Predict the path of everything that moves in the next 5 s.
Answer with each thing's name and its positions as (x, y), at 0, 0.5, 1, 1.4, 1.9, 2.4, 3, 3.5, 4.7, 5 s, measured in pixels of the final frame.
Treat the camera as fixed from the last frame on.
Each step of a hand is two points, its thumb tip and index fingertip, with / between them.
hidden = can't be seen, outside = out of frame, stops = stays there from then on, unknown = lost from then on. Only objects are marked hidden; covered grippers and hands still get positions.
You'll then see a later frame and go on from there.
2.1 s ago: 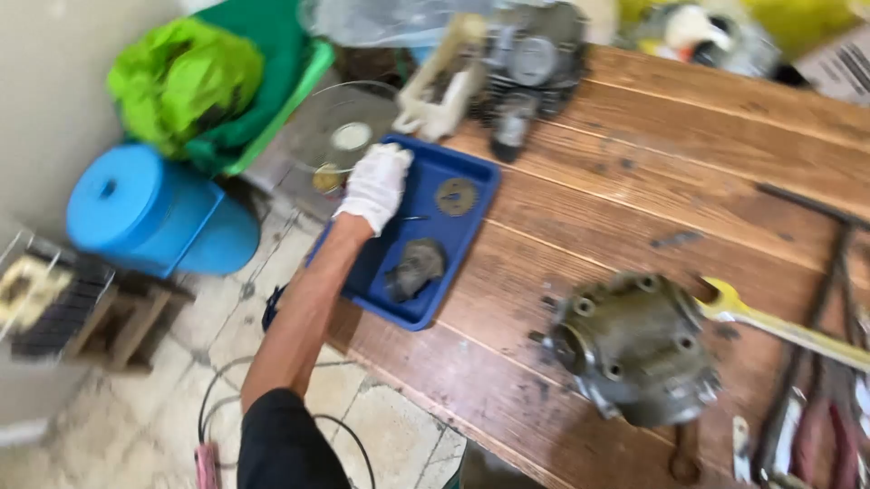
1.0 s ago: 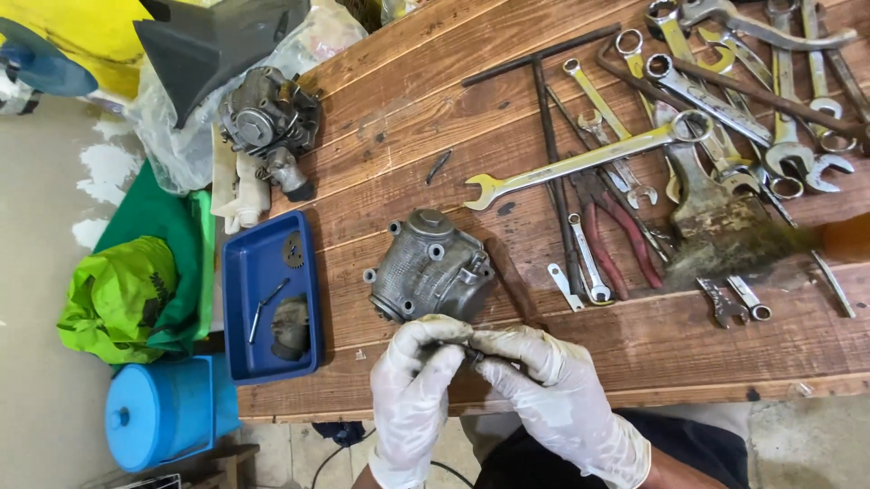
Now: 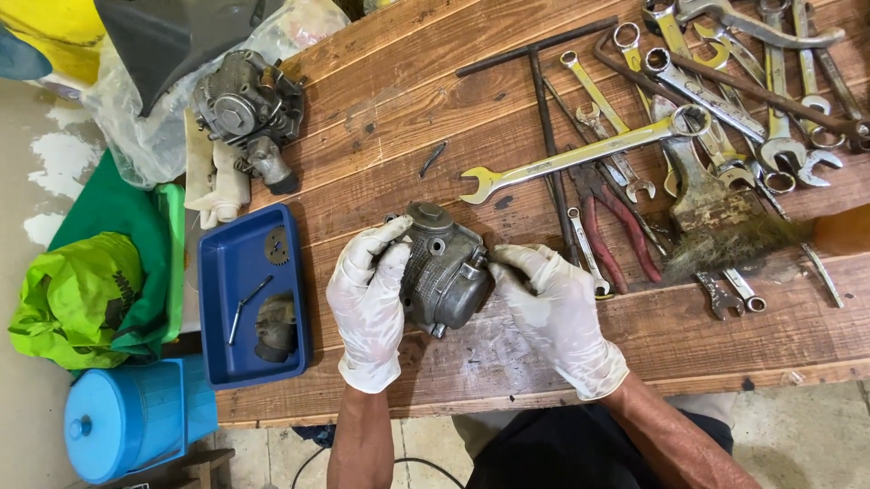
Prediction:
round domed metal cover: (465, 299) (464, 298) (466, 298) (466, 293) (474, 294) (462, 302) (461, 305) (470, 321) (487, 328) (481, 326)
rusty flat ring wrench: (512, 285) (512, 285) (512, 285) (512, 285) (512, 285) (512, 285) (503, 268) (559, 286) (623, 291) (537, 271)
small dark bolt: (487, 258) hidden hidden hidden hidden hidden hidden (475, 278) stops
left hand: (407, 245)/(400, 225) (408, 243)/(404, 224) (409, 243)/(406, 222) (389, 241)/(403, 219) (502, 328)/(406, 253) (465, 331)/(406, 246) (484, 296)/(387, 263) (480, 295)/(403, 266) stops
right hand: (497, 265)/(494, 253) (497, 254)/(496, 262) (503, 255)/(499, 253) (498, 257)/(492, 255) (593, 273)/(619, 245) (596, 256)/(627, 200) (522, 322)/(522, 272) (560, 318)/(571, 299) (548, 290)/(531, 268) (505, 275)/(502, 254)

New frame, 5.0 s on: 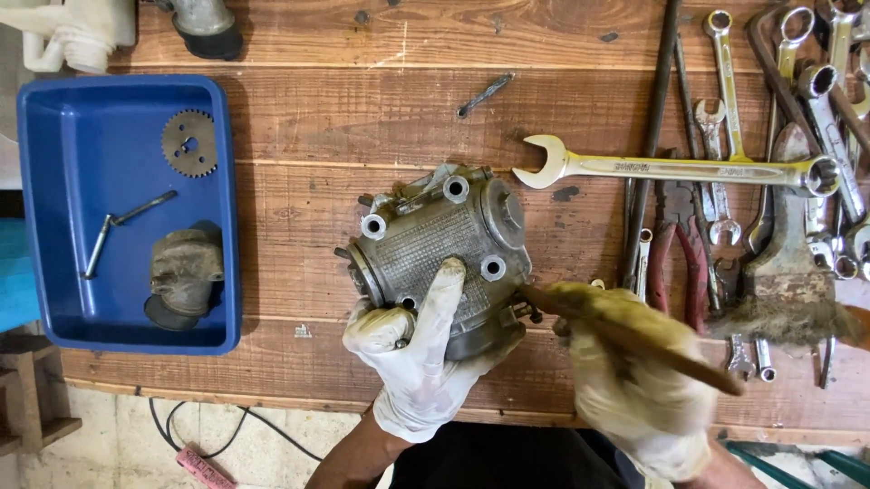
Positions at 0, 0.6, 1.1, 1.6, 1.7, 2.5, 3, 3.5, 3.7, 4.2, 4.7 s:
grey metal cylinder head: (438, 261) (451, 270) (484, 291) (478, 283) (476, 283) (477, 283) (457, 284) (463, 296) stops
round domed metal cover: (484, 336) (486, 337) (504, 351) (505, 341) (503, 340) (510, 333) (505, 324) (519, 327) stops
rusty flat ring wrench: (632, 340) (555, 256) (559, 263) stops
small dark bolt: (529, 311) (529, 311) (533, 312) (524, 283) hidden hidden hidden (496, 376) (497, 383) hidden hidden
left hand: (532, 331)/(443, 272) (526, 354)/(435, 274) (458, 321)/(413, 244) (455, 296)/(405, 246) (457, 296)/(407, 246) (433, 316)/(396, 254) (453, 323)/(385, 250) (466, 333)/(386, 283) stops
right hand: (588, 333)/(598, 308) (559, 288)/(575, 285) (528, 334)/(540, 312) (551, 285)/(536, 291) (546, 285)/(532, 306) (557, 281)/(546, 277) (532, 398)/(555, 370) (494, 391)/(506, 391) (505, 395)/(508, 401) (496, 369)/(485, 383) (505, 380)/(499, 379)

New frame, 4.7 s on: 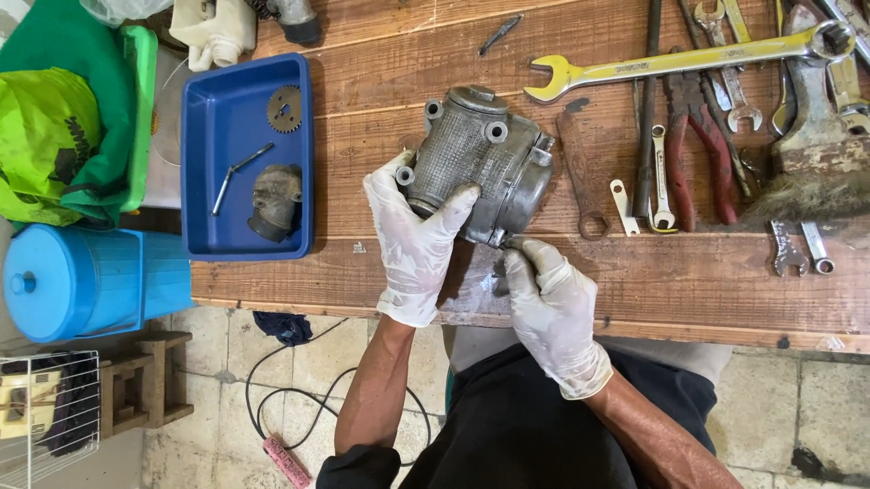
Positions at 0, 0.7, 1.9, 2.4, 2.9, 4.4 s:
left hand: (476, 190)/(410, 154) (468, 188)/(411, 155) (491, 246)/(491, 160) (498, 247)/(504, 153) (503, 241)/(500, 150) (484, 241)/(462, 126)
right hand: (519, 251)/(513, 249) (513, 234)/(503, 262) (516, 258)/(513, 245) (514, 250)/(512, 253) (507, 256)/(510, 243) (584, 193)/(561, 191)

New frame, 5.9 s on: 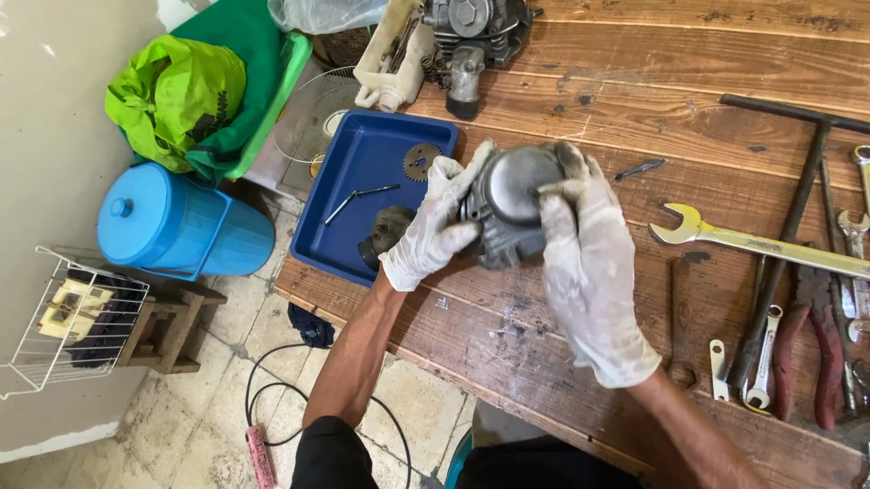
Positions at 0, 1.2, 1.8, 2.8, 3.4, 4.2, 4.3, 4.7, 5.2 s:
grey metal cylinder head: (510, 215) (574, 275) (599, 288) (598, 284) (594, 286) (616, 303) (627, 314) (628, 334) (617, 332)
round domed metal cover: (522, 185) (568, 246) (595, 267) (594, 268) (593, 268) (619, 296) (630, 314) (634, 362) (620, 359)
left hand: (478, 237)/(484, 148) (523, 277)/(546, 217) (554, 304)/(561, 223) (549, 304)/(556, 220) (552, 304)/(559, 221) (590, 404)/(588, 241) (594, 421)/(585, 237) (591, 455)/(591, 269) (578, 450)/(580, 267)
right hand: (555, 199)/(544, 199) (661, 289)/(645, 275) (659, 371)/(677, 358) (635, 359)/(648, 338) (606, 382)/(623, 347) (705, 366)/(704, 347) (704, 377)/(704, 359) (701, 407)/(716, 378) (695, 409)/(719, 379)

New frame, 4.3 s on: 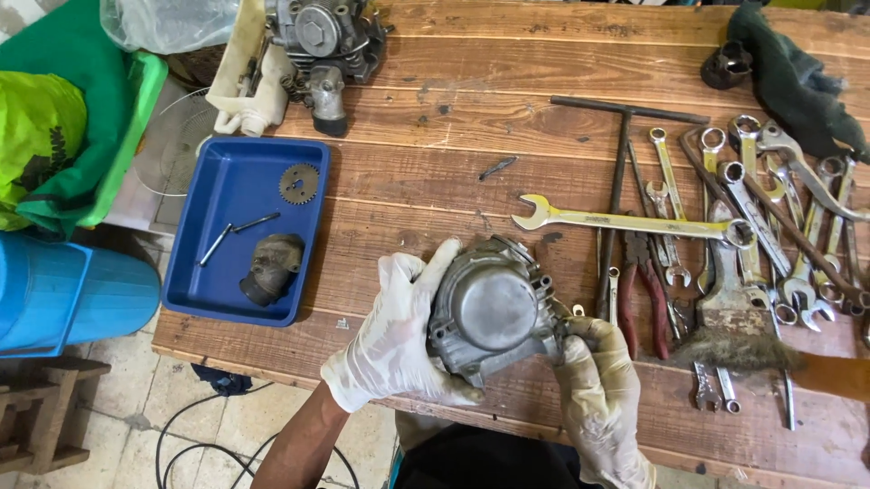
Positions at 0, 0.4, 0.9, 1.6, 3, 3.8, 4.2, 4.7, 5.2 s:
grey metal cylinder head: (492, 307) (498, 324) (489, 324) (486, 321) (489, 305) (494, 274) (496, 270) (491, 278) (491, 283)
round domed metal cover: (495, 307) (506, 347) (495, 348) (486, 326) (481, 318) (485, 277) (488, 280) (486, 294) (486, 298)
small dark bolt: hidden hidden hidden hidden (579, 309) (567, 318) (570, 314) (580, 298) (582, 287)
left hand: (479, 410)/(450, 244) (486, 440)/(458, 272) (473, 439)/(449, 272) (469, 422)/(444, 254) (459, 399)/(456, 241) (445, 339)/(468, 215) (451, 333)/(471, 215) (441, 342)/(466, 226) (439, 359)/(467, 226)
right hand: (570, 343)/(570, 327) (575, 368)/(584, 341) (572, 371)/(586, 340) (563, 358)/(566, 335) (589, 327)/(605, 306) (580, 327)/(577, 310) (581, 323)/(584, 301) (594, 318)/(605, 290) (605, 281)/(613, 254)

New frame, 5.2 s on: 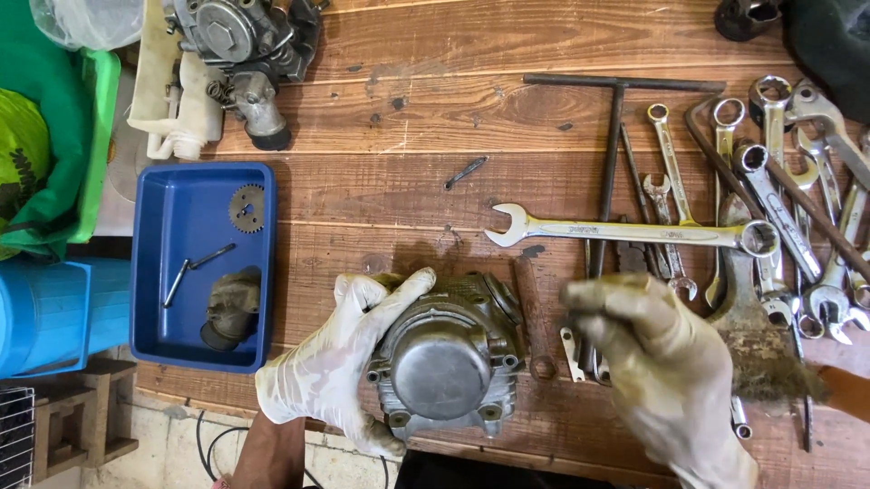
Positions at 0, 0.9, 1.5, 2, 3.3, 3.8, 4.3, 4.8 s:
grey metal cylinder head: (446, 353) (447, 370) (449, 370) (430, 380) (429, 364) (427, 352) (407, 361) (416, 366)
round domed metal cover: (440, 374) (441, 391) (440, 386) (436, 386) (438, 346) (436, 335) (439, 329) (468, 313)
left hand: (384, 463)/(417, 278) (381, 482)/(419, 290) (400, 481)/(417, 292) (390, 475)/(409, 295) (392, 440)/(414, 283) (392, 449)/(409, 267) (423, 427)/(391, 279) (420, 432)/(402, 281)
right hand: (584, 338)/(592, 307) (570, 365)/(565, 338) (536, 402)/(535, 384) (539, 411)/(497, 381) (547, 330)/(565, 341) (532, 332)/(543, 264) (450, 366)/(470, 310) (473, 385)/(446, 305)

